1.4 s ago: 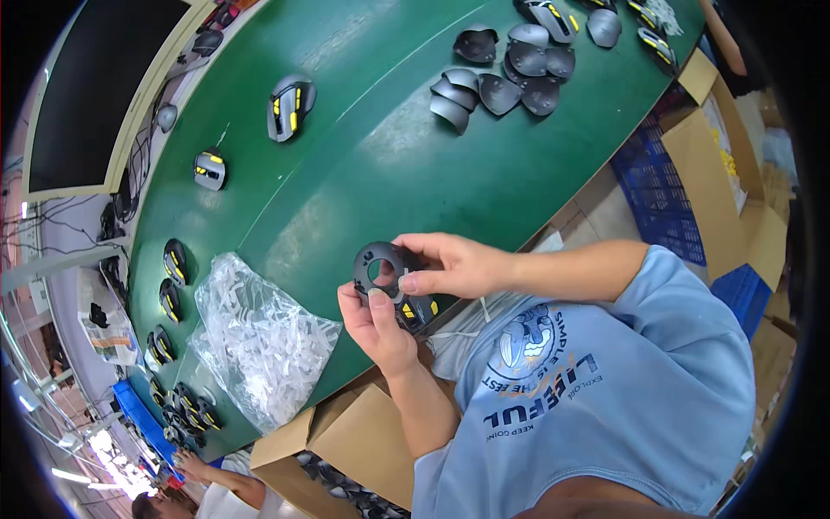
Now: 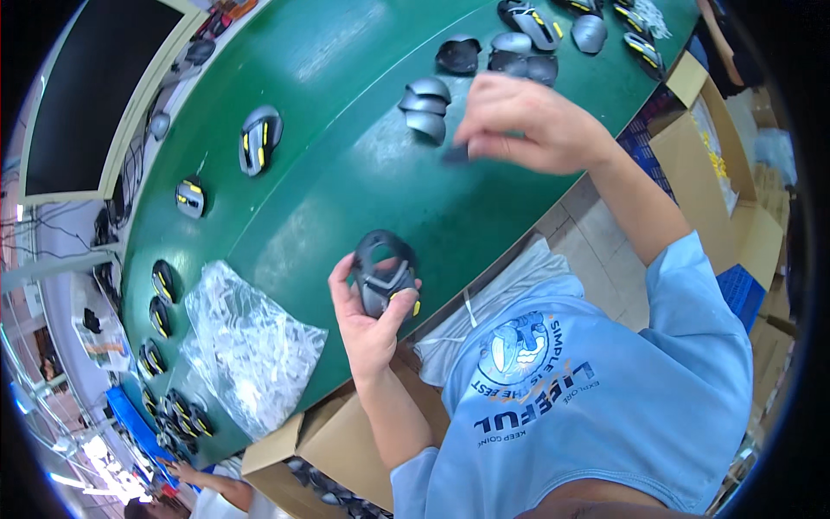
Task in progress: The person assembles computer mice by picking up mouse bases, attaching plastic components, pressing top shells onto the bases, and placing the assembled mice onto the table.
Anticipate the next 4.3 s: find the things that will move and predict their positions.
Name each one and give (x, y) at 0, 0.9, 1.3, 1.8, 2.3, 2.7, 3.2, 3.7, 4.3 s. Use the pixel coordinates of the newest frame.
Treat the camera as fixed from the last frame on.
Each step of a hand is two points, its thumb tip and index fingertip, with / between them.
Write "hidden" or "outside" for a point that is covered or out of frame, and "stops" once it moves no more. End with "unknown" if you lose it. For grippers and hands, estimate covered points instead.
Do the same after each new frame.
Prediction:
black and gray mouse body with yellow accents: (385, 275) (420, 300) (430, 304) (439, 310) (445, 301) (421, 277) (406, 259) (425, 244) (395, 267)
gray curved mouse top shell: (458, 152) (430, 273) (444, 281) (448, 277) (456, 267) (421, 240) (420, 220) (431, 202) (390, 253)
left hand: (397, 287)/(352, 251) (437, 308)/(420, 261) (444, 315)/(435, 266) (435, 306)/(439, 260) (441, 299)/(447, 254) (446, 288)/(403, 256) (428, 262)/(387, 246) (443, 237)/(415, 248) (372, 280)/(363, 232)
right hand: (472, 151)/(465, 141) (461, 297)/(411, 259) (481, 308)/(430, 282) (475, 300)/(427, 274) (490, 301)/(442, 263) (453, 275)/(411, 256) (407, 180)/(402, 209) (414, 144)/(420, 211) (423, 259)/(413, 255)

